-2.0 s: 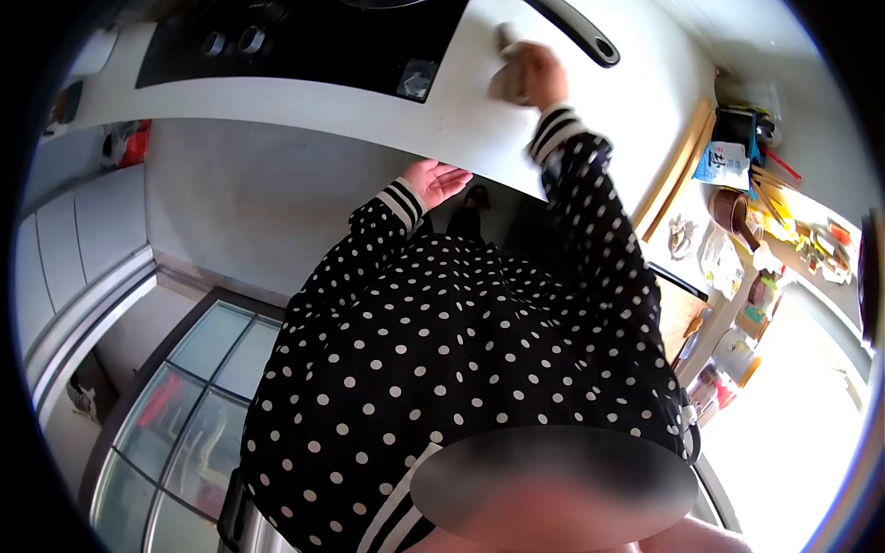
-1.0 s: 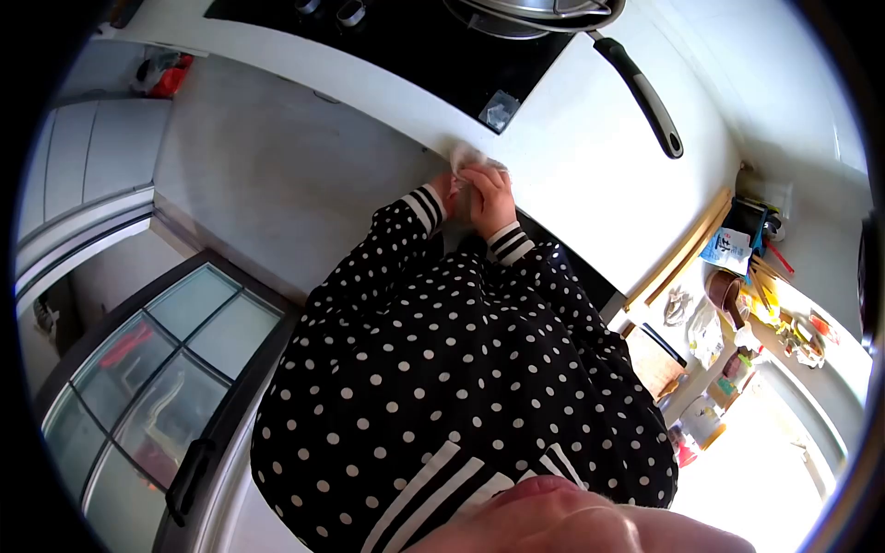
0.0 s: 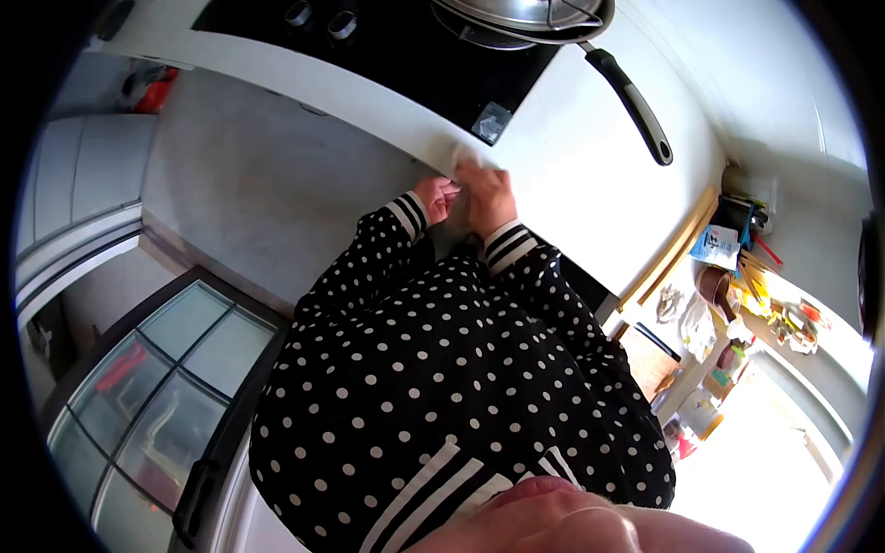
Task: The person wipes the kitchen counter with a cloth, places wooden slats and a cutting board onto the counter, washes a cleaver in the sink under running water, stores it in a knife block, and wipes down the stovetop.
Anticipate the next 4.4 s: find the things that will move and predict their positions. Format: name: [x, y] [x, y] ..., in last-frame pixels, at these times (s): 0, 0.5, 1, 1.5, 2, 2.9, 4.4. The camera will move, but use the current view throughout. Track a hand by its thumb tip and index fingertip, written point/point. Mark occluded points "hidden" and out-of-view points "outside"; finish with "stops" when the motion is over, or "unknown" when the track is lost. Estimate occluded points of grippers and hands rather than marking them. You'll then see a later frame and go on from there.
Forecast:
grey-white wiping cloth: [466, 162] [472, 151] [402, 115] [475, 72] [394, 42] [546, 433] [516, 478]
left hand: [450, 176]/[465, 179] [436, 166]/[454, 170] [393, 151]/[408, 152] [387, 173]/[409, 177] [378, 207]/[400, 209] [540, 346]/[535, 355] [561, 419]/[567, 409]
right hand: [476, 189]/[461, 175] [483, 178]/[475, 162] [420, 143]/[408, 132] [481, 80]/[478, 66] [398, 62]/[389, 57] [539, 417]/[547, 410] [515, 482]/[520, 478]

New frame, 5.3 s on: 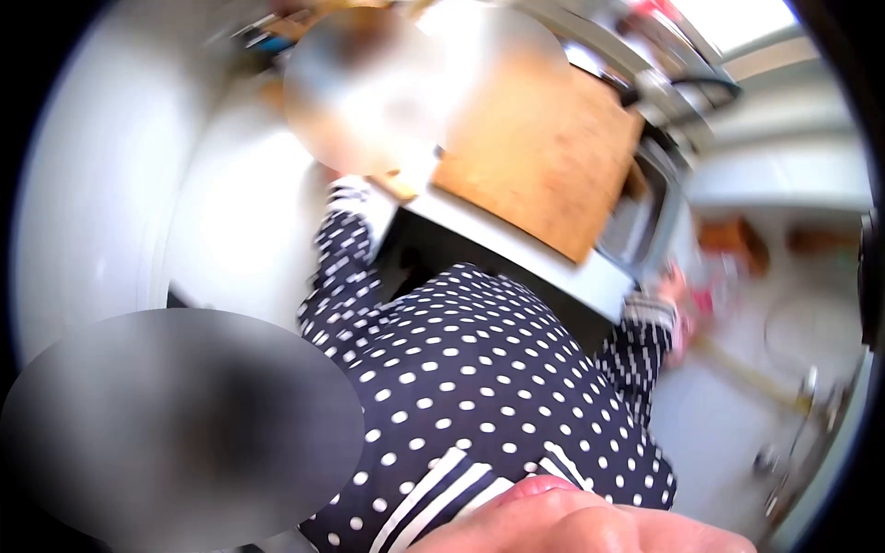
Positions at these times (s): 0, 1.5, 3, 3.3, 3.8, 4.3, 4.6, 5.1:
long wooden slat: [387, 185] [230, 262] [237, 252] stops
shorter wooden slat: hidden [316, 102] [243, 162] [261, 173] [268, 174] stops
wooden cutting board: [539, 155] [539, 155] [539, 155] [539, 155] [535, 155] [541, 154] [546, 156] [509, 183]
cleaver with brown handle: [592, 65] [592, 65] [592, 65] [592, 65] [592, 65] [599, 61] [597, 59] [522, 69]
small piece of ginger: [557, 60] [557, 60] [557, 60] [557, 60] [557, 60] [572, 63] [570, 62] [490, 86]
left hand: [360, 138]/[351, 144] [243, 266]/[232, 274] [254, 251]/[225, 259] [296, 191]/[264, 198] [433, 126]/[422, 111] [499, 91]/[486, 111] [499, 99]/[484, 116] [420, 169]/[413, 184]
right hand: [665, 273]/[668, 259] [368, 141]/[365, 121] [281, 209]/[272, 183] [416, 172]/[417, 144] [618, 185]/[612, 194] [621, 172]/[608, 175] [625, 173]/[613, 183] [600, 193]/[584, 198]

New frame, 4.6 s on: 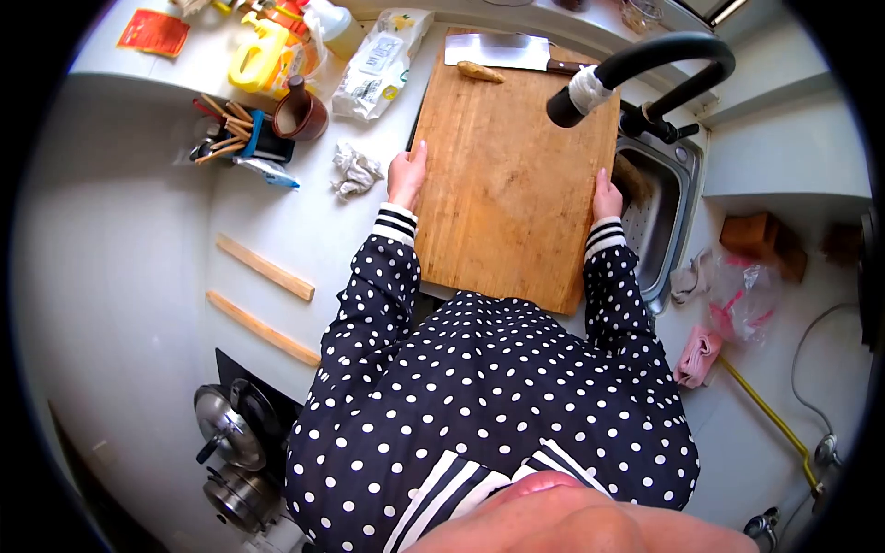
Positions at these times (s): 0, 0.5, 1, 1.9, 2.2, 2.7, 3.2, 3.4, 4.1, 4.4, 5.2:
wooden cutting board: [512, 173] [464, 226] [343, 286] [288, 284] [289, 280] [246, 262] stops
cleaver with brown handle: [509, 53] [407, 119] [231, 264] [199, 301] [198, 300] [211, 284] [235, 283] [309, 241] [405, 171] [417, 155] [392, 142]
small piece of ginger: [480, 72] [387, 150] [243, 291] [210, 321] [209, 319] [207, 231] stops
steel wool scrubber: [635, 328] [635, 328] [635, 328] [635, 328] [635, 328] [635, 328] [635, 328] [635, 328] [571, 301] [548, 239] [496, 153]
left hand: [423, 144]/[420, 164] [359, 250]/[366, 258] [283, 363]/[296, 368] [257, 355]/[272, 357] [257, 353]/[270, 356] [269, 360]/[261, 357] [262, 298]/[262, 286] [349, 259]/[340, 241] [403, 191]/[406, 192] [413, 171]/[417, 174] [383, 154]/[400, 164]
right hand: [600, 169]/[594, 182] [555, 215]/[545, 221] [365, 230]/[379, 233] [253, 237]/[275, 226] [251, 236]/[264, 221] [216, 250]/[208, 250] [308, 289]/[305, 280] [379, 292]/[385, 274] [548, 303]/[567, 285] [529, 238]/[549, 220] [482, 155]/[498, 143]

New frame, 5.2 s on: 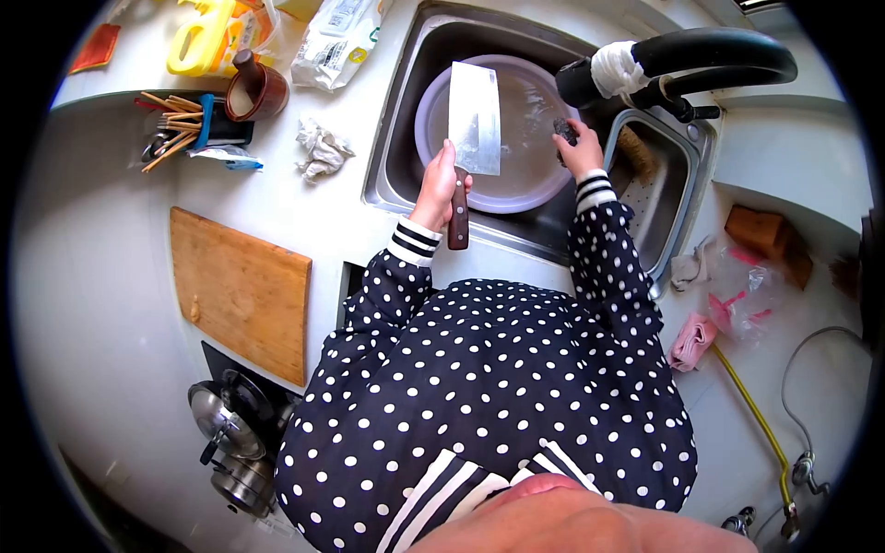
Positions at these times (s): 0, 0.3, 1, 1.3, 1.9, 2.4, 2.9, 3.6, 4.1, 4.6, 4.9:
cleaver with brown handle: [474, 129] [520, 139] [518, 150] [516, 144] [511, 111] [496, 101] [550, 118] [526, 136] [517, 131] [517, 140] [514, 143]
steel wool scrubber: [566, 133] [545, 113] [543, 118] [554, 90] [527, 155] [542, 155] [563, 159] [584, 134] [554, 139] [561, 124] [587, 117]
left hand: [448, 141]/[468, 153] [485, 135]/[507, 167] [507, 167]/[506, 178] [505, 162]/[504, 173] [471, 121]/[502, 147] [470, 118]/[493, 134] [521, 165]/[523, 140] [500, 186]/[490, 178] [491, 187]/[480, 179] [491, 194]/[482, 186] [480, 197]/[472, 190]
right hand: [556, 137]/[570, 122] [524, 139]/[514, 117] [513, 125]/[503, 108] [531, 99]/[529, 77] [515, 164]/[499, 148] [521, 171]/[508, 150] [535, 126]/[540, 125] [550, 136]/[551, 116] [527, 137]/[522, 117] [536, 122]/[533, 100] [561, 117]/[562, 100]

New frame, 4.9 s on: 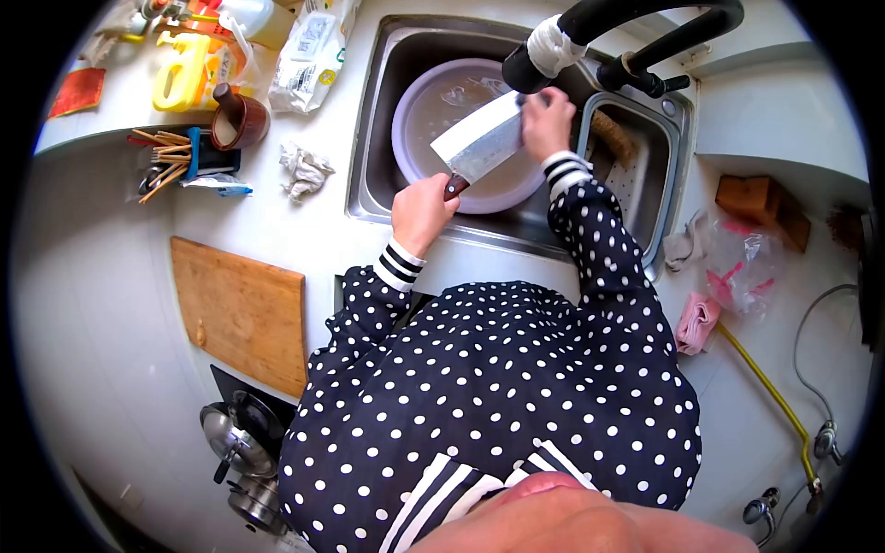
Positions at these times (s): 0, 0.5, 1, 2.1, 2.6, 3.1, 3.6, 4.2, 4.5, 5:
cleaver with brown handle: [480, 141] [496, 114] [487, 113] [486, 106] [474, 113] [477, 105] [476, 112] [483, 132] [498, 120] [495, 109]
steel wool scrubber: [534, 101] [472, 139] [482, 141] [466, 144] [479, 157] [482, 132] [465, 161] [584, 203] [623, 220] [623, 220]
left hand: [452, 198]/[444, 192] [462, 179]/[454, 176] [462, 176]/[452, 173] [469, 172]/[457, 163] [441, 148]/[468, 161] [450, 150]/[480, 165] [454, 142]/[481, 152] [466, 146]/[485, 156] [471, 153]/[494, 165] [483, 156]/[497, 156]
right hand: [525, 110]/[524, 93] [474, 152]/[459, 143] [483, 160]/[471, 153] [467, 160]/[457, 157] [487, 171]/[484, 157] [479, 144]/[476, 134] [472, 176]/[466, 166] [677, 95]/[689, 102] [666, 75]/[664, 76] [665, 71]/[669, 79]

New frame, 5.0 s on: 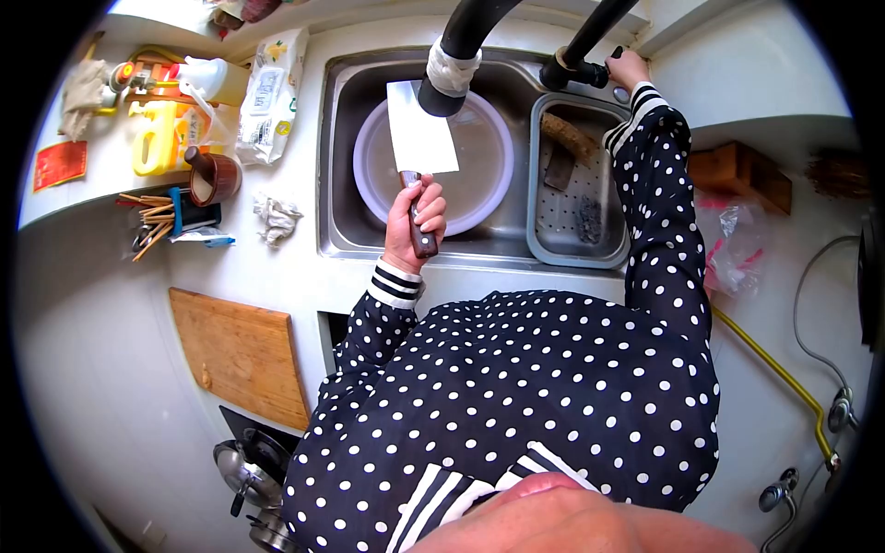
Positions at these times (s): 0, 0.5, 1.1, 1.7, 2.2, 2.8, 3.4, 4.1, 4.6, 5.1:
cleaver with brown handle: [420, 137] [415, 135] [422, 134] [420, 129] [417, 126] [421, 120] [422, 126] [397, 121] [412, 139] [402, 132]
black faucet handle: [614, 58] [617, 60] [616, 60] [617, 61] [612, 63] [621, 69] [621, 72] [603, 74] stops
right hand: [607, 57]/[614, 65] [606, 61]/[609, 69] [609, 63]/[607, 66] [608, 61]/[611, 69] [608, 61]/[613, 68] [613, 66]/[608, 69] [612, 67]/[609, 78] [459, 166]/[454, 145] [425, 145]/[427, 125] [471, 157]/[468, 147]

